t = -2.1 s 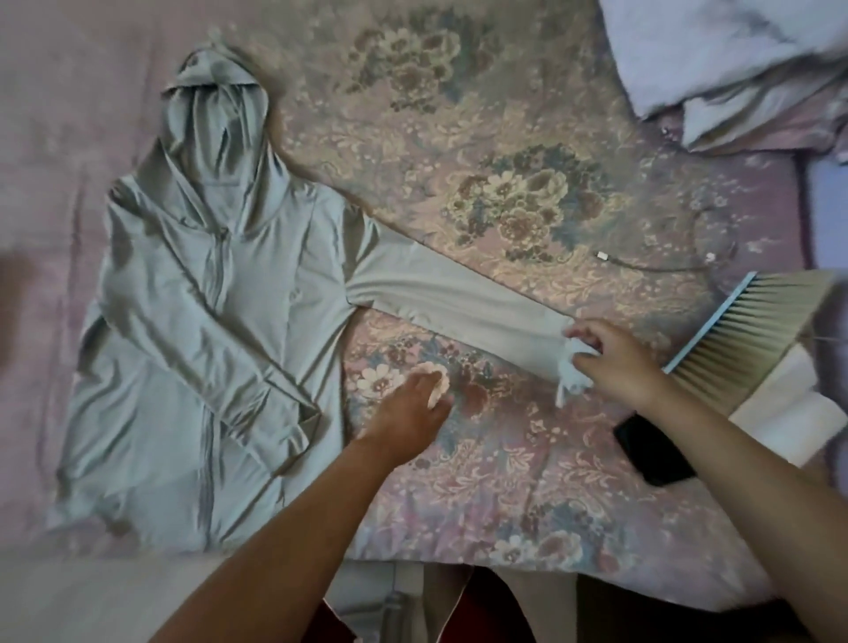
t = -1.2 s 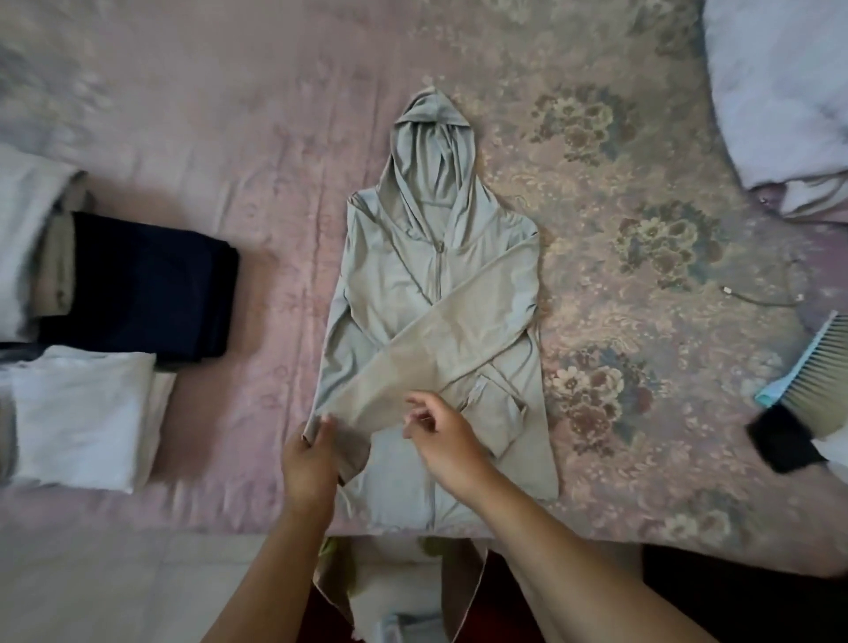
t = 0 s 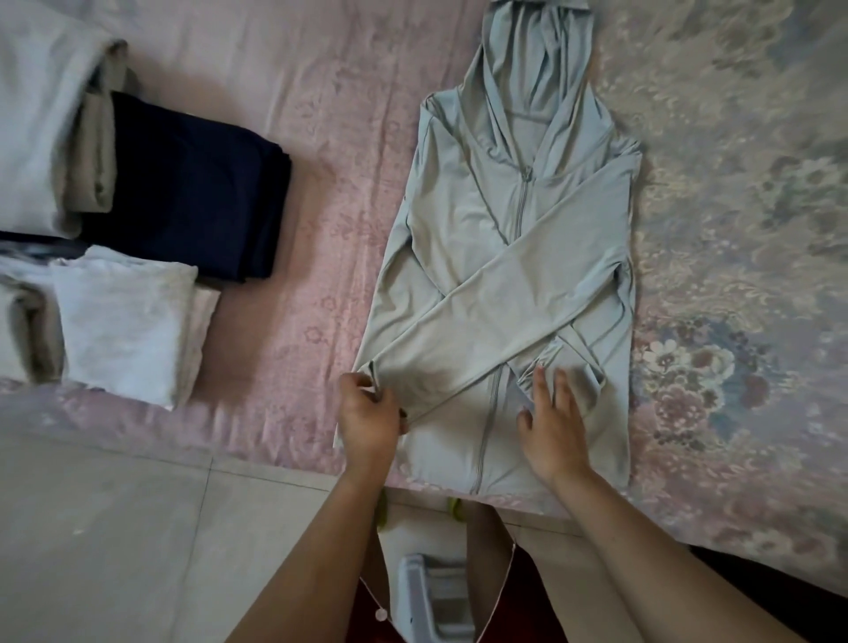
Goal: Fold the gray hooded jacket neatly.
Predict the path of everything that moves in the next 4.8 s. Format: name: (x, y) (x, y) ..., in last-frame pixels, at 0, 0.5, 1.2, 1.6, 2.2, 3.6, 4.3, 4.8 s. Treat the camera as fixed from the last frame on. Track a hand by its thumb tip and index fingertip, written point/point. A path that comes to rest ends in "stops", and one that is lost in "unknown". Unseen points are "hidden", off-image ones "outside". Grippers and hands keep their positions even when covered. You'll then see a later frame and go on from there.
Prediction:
gray hooded jacket: (510, 272) (507, 272) (502, 283) (502, 283) (513, 253) (504, 301) (500, 317) (496, 314)
left hand: (393, 385)/(381, 384) (389, 444)/(393, 401) (483, 318)/(490, 272) (518, 207)/(516, 165) (504, 215)/(513, 171) (461, 186)/(474, 187) (449, 146)/(449, 166) (473, 185)/(467, 204)
right hand: (521, 403)/(539, 359) (487, 442)/(489, 392) (544, 364)/(553, 342) (555, 195)/(564, 164) outside (539, 260)/(546, 252) (579, 168)/(575, 176) (572, 194)/(570, 201)

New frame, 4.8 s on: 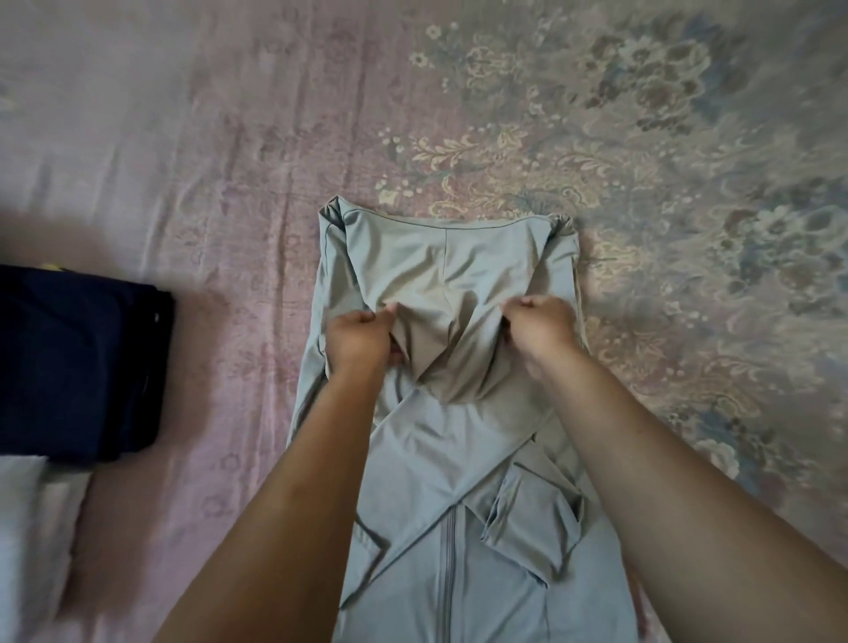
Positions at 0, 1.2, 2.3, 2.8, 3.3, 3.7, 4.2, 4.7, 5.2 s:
left hand: (389, 296)/(385, 319) (374, 331)/(394, 332) (400, 343)/(426, 338) (443, 271)/(411, 315) (467, 307)/(441, 330) (384, 371)/(387, 357) (433, 441)/(445, 391) (398, 595)/(408, 522) outside/(372, 609)
right hand: (505, 291)/(503, 302) (506, 339)/(493, 336) (469, 357)/(445, 367) (466, 365)/(453, 355) (445, 421)/(453, 406) (496, 421)/(501, 386) (475, 423)/(461, 371) (477, 550)/(479, 483) outside/(491, 595)

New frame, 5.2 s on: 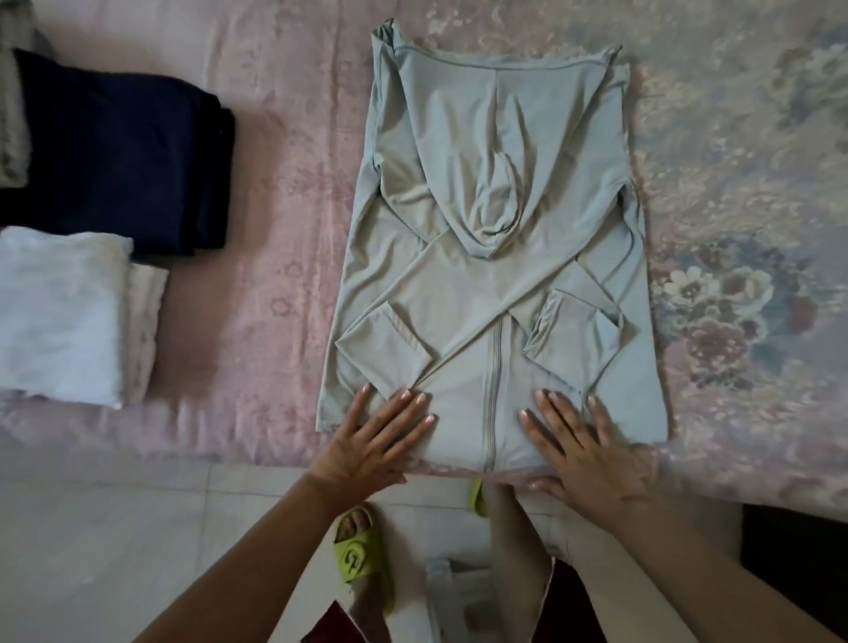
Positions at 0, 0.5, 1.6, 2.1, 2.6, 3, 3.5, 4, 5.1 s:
gray hooded jacket: (494, 259) (500, 267) (505, 280) (496, 258) (492, 257) (514, 252) (526, 287) (539, 264) (592, 245)
left hand: (404, 472)/(424, 410) (331, 388)/(347, 392) (401, 99)/(380, 89) (403, 63)/(379, 66) (408, 48)/(403, 48) outside (608, 74)/(605, 79) (616, 118)/(626, 106) (513, 338)/(551, 353)
right hand: (532, 477)/(530, 409) (363, 444)/(378, 362) unknown

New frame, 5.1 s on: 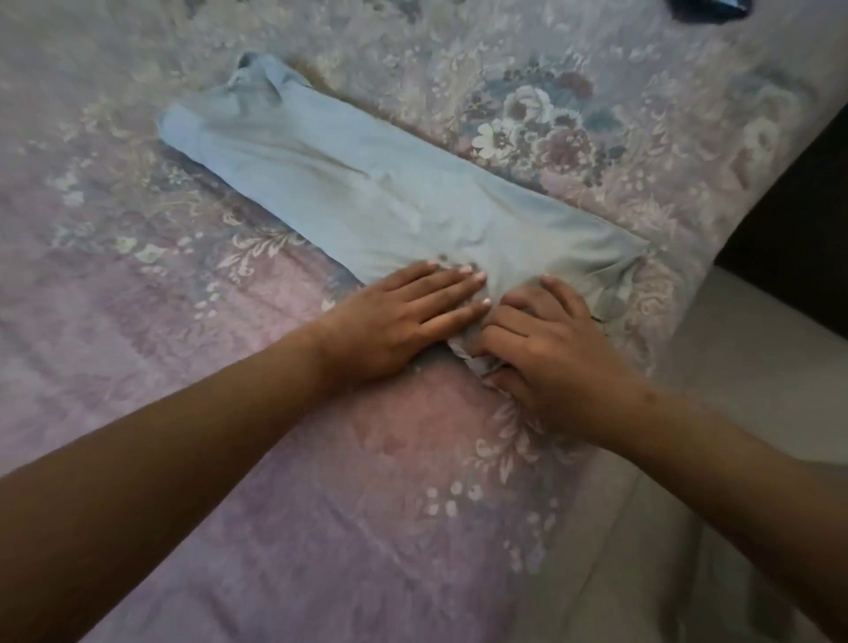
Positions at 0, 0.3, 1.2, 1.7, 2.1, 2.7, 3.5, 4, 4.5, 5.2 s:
gray hooded jacket: (404, 206) (417, 228) (403, 250) (409, 259) (414, 263) (436, 275) (422, 248) (424, 250) (422, 224) (405, 227)
left hand: (435, 320)/(479, 291) (446, 318)/(476, 300) (503, 343)/(498, 320) (511, 367)/(522, 332) (518, 393)/(534, 360) (583, 400)/(551, 372) (576, 408)/(572, 386) (571, 414)/(614, 386) (582, 403)/(604, 326) (606, 531)/(599, 412)
right hand: (492, 362)/(487, 345) (490, 368)/(496, 370) (524, 396)/(570, 354) (610, 377)/(609, 367) (600, 389)/(591, 374) (614, 374)/(609, 361) (650, 233)/(634, 219) (605, 227)/(629, 246) (584, 236)/(600, 219) (642, 334)/(609, 256)

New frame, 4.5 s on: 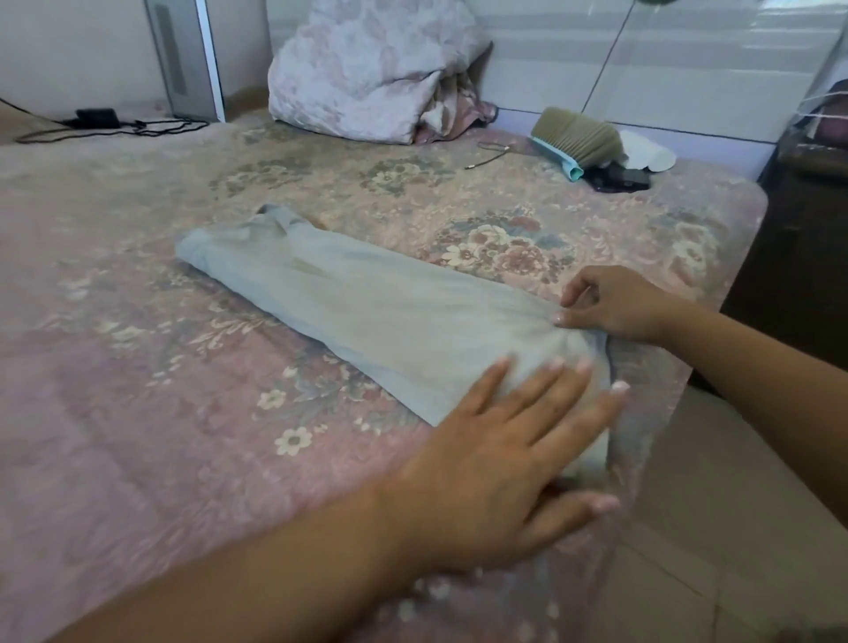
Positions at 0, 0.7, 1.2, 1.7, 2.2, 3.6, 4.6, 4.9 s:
gray hooded jacket: (398, 318) (378, 311) (373, 304) (337, 257) (318, 273) (287, 258) (271, 258) (282, 268)
left hand: (567, 459)/(574, 372) (630, 635)/(592, 478) (554, 454)/(559, 462) (365, 286)/(381, 277) (252, 251)/(242, 261) (174, 254)/(173, 268) (331, 300)/(266, 277) (317, 310)/(285, 302)
right hand: (549, 318)/(562, 306) (624, 397)/(575, 329) (601, 355)/(541, 352) (495, 274)/(494, 274) (349, 233)/(339, 231) (263, 205)/(259, 194) (343, 266)/(297, 253) (348, 255)/(338, 277)

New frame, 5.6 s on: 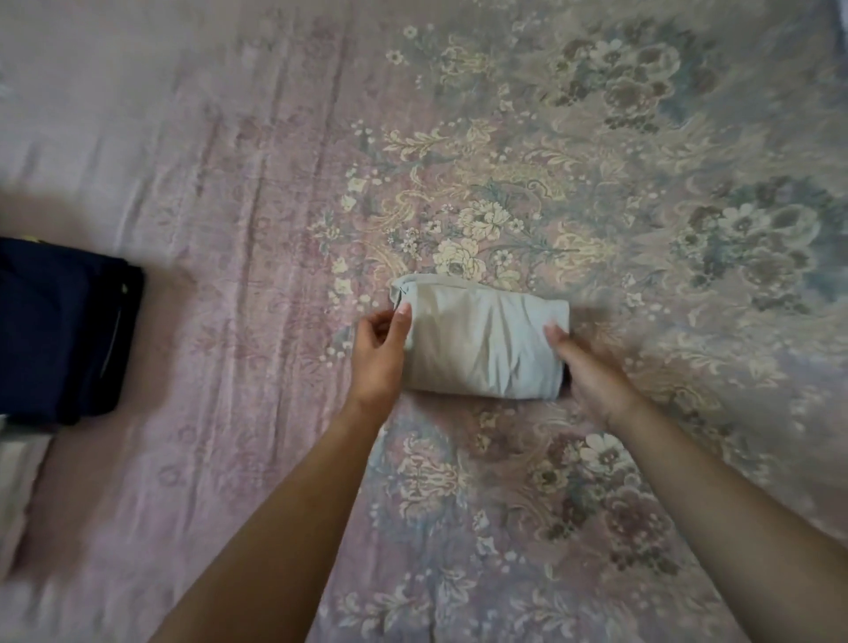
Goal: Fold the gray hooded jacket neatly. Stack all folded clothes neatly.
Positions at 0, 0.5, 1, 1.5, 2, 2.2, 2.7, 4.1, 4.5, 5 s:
gray hooded jacket: (481, 341) (481, 353) (478, 355) (476, 361) (459, 376) (375, 438) outside outside outside outside
left hand: (409, 307)/(406, 322) (417, 325)/(410, 349) (470, 355)/(466, 315) (450, 432)/(449, 334) (392, 393)/(444, 369) (305, 481)/(342, 469) outside outside outside outside
right hand: (536, 327)/(527, 335) (556, 333)/(550, 357) (480, 361)/(499, 314) (473, 426)/(504, 347) (491, 407)/(470, 363) (406, 495)/(405, 480) (28, 528)/(22, 464) outside outside outside

